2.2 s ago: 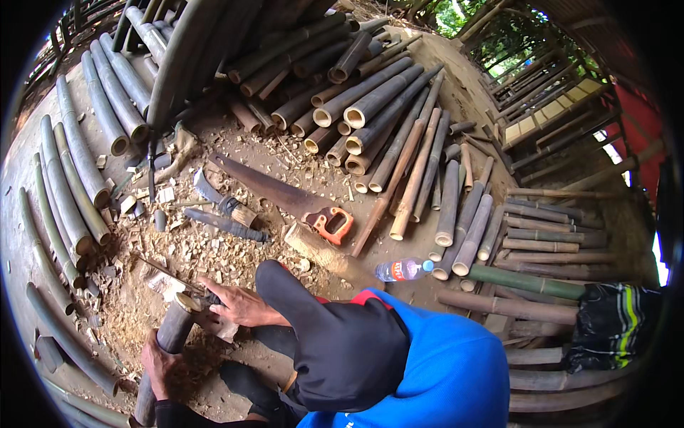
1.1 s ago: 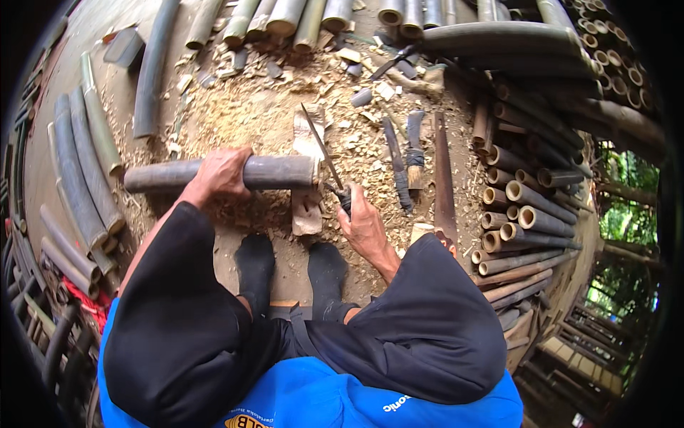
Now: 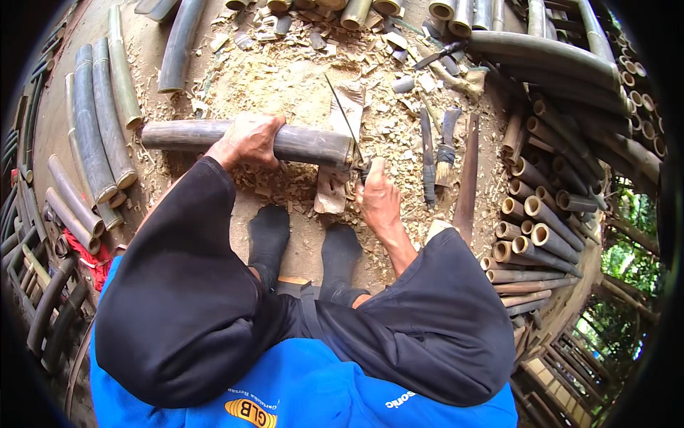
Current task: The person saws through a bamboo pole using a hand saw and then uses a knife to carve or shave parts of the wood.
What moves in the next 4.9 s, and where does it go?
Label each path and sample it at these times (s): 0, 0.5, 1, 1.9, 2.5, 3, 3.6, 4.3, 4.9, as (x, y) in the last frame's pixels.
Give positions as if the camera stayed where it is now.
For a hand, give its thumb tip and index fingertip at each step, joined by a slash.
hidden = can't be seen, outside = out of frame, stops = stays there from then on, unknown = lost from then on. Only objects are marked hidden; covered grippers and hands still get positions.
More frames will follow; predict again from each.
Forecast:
long knife with black wrapped handle: (349, 131) (358, 137) (345, 123) (421, 142) (433, 272) (369, 226) (246, 195) (569, 176) (468, 182)
left hand: (270, 159)/(272, 127) (266, 161)/(268, 129) (269, 158)/(271, 130) (260, 149)/(262, 112) (283, 328)/(273, 303) (260, 288)/(264, 268) (214, 304)/(213, 279) (171, 64)/(173, 59) (261, 257)/(260, 225)
right hand: (356, 176)/(370, 161) (368, 180)/(378, 171) (352, 178)/(371, 160) (406, 183)/(417, 170) (381, 331)/(401, 311) (356, 296)/(373, 273) (280, 292)/(284, 248) (528, 213)/(534, 212) (439, 212)/(455, 202)

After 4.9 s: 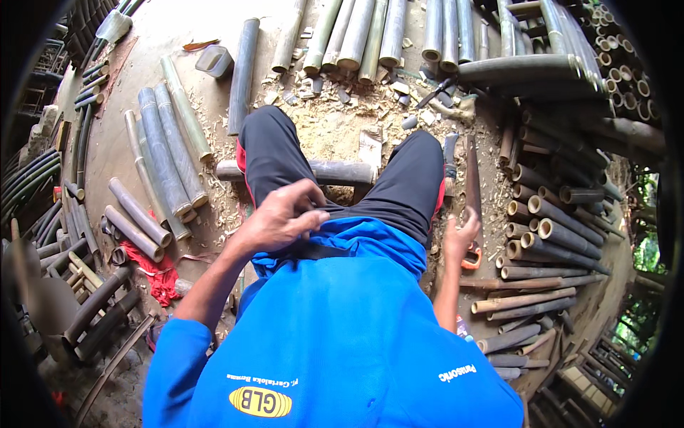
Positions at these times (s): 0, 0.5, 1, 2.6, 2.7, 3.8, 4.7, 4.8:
left hand: (325, 229)/(324, 213) (332, 176)/(328, 174) (345, 155)/(338, 155) (344, 276)/(341, 255) (345, 275)/(342, 255) (347, 271)/(348, 251) (346, 268)/(339, 258) (346, 265)/(342, 253)
right hand: (451, 218)/(464, 209) (383, 279)/(379, 273) (378, 284)/(374, 278) (367, 266)/(371, 264) (366, 266)/(371, 265) (364, 262)/(361, 254) (356, 261)/(355, 253) (353, 259)/(353, 252)

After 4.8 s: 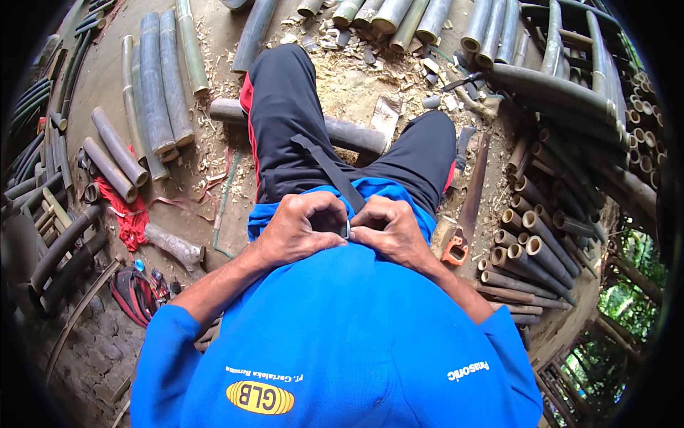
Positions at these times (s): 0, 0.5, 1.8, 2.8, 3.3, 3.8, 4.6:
left hand: (344, 241)/(341, 227) (333, 238)/(339, 226) (326, 234)/(329, 223) (320, 223)/(323, 219) (328, 232)/(330, 220) (329, 229)/(328, 220) (320, 217)/(314, 206)
right hand: (351, 236)/(351, 227) (345, 235)/(348, 229) (340, 243)/(339, 222) (341, 244)/(340, 221) (338, 244)/(338, 221) (339, 242)/(341, 221) (375, 227)/(382, 214)

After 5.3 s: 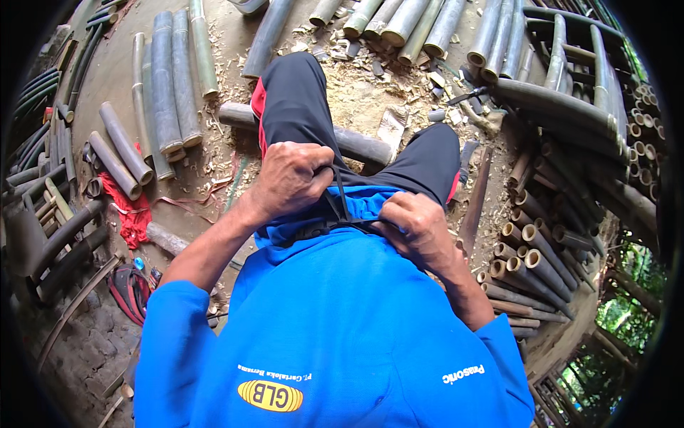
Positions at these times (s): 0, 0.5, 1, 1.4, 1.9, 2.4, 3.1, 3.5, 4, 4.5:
left hand: (326, 170)/(319, 169) (342, 244)/(347, 213) (348, 231)/(353, 215) (354, 234)/(357, 224) (362, 223)/(360, 206) (346, 235)/(349, 197) (349, 242)/(341, 195) (347, 247)/(344, 208) (336, 238)/(338, 228) (336, 233)/(337, 228)
right hand: (377, 228)/(389, 221) (394, 199)/(399, 181) (359, 235)/(369, 229) (371, 239)/(381, 237) (367, 234)/(377, 229) (369, 228)/(379, 225) (361, 231)/(372, 167) (379, 224)/(380, 214) (350, 248)/(349, 228) (348, 243)/(354, 231)

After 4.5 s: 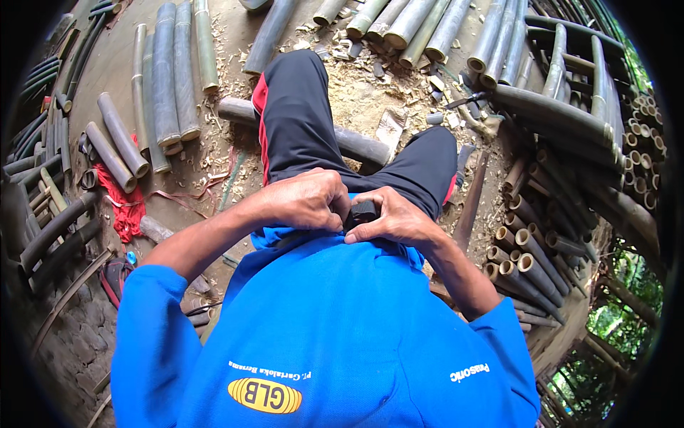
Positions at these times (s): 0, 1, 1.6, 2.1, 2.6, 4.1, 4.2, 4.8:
long knife with black wrapped handle: hidden hidden hidden hidden hidden (400, 151) (412, 144) (393, 152)
left hand: (334, 230)/(335, 226) (345, 219)/(341, 214) (347, 199)/(339, 197) (346, 196)/(344, 187) (316, 192)/(323, 176) (322, 151)/(333, 129) stops
right hand: (347, 240)/(352, 229) (358, 224)/(354, 216) (361, 226)/(360, 216) (370, 239)/(368, 222) (420, 207)/(417, 185) (399, 191)/(413, 177) (403, 187)/(423, 172) (394, 188)/(403, 181)

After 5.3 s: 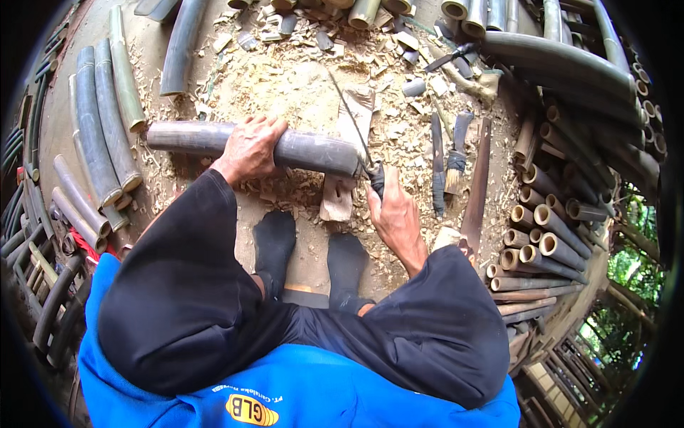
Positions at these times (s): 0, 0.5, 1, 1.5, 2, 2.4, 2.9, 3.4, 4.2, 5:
long knife with black wrapped handle: (358, 133) (364, 130) (386, 143) (370, 154) (388, 130) (375, 128) (388, 145) (366, 138) (371, 145) (372, 132)
left hand: (272, 160)/(280, 136) (267, 158)/(282, 130) (270, 157)/(283, 128) (279, 164)/(284, 125) (272, 163)/(281, 132) (273, 160)/(278, 130) (268, 154)/(283, 127) (266, 155)/(282, 125) (272, 162)/(283, 122) (268, 155)/(278, 130)
right hand: (368, 196)/(390, 168) (371, 194)/(386, 179) (378, 194)/(399, 176) (372, 192)/(383, 179) (386, 194)/(408, 165) (375, 192)/(395, 167) (378, 196)/(398, 174) stops

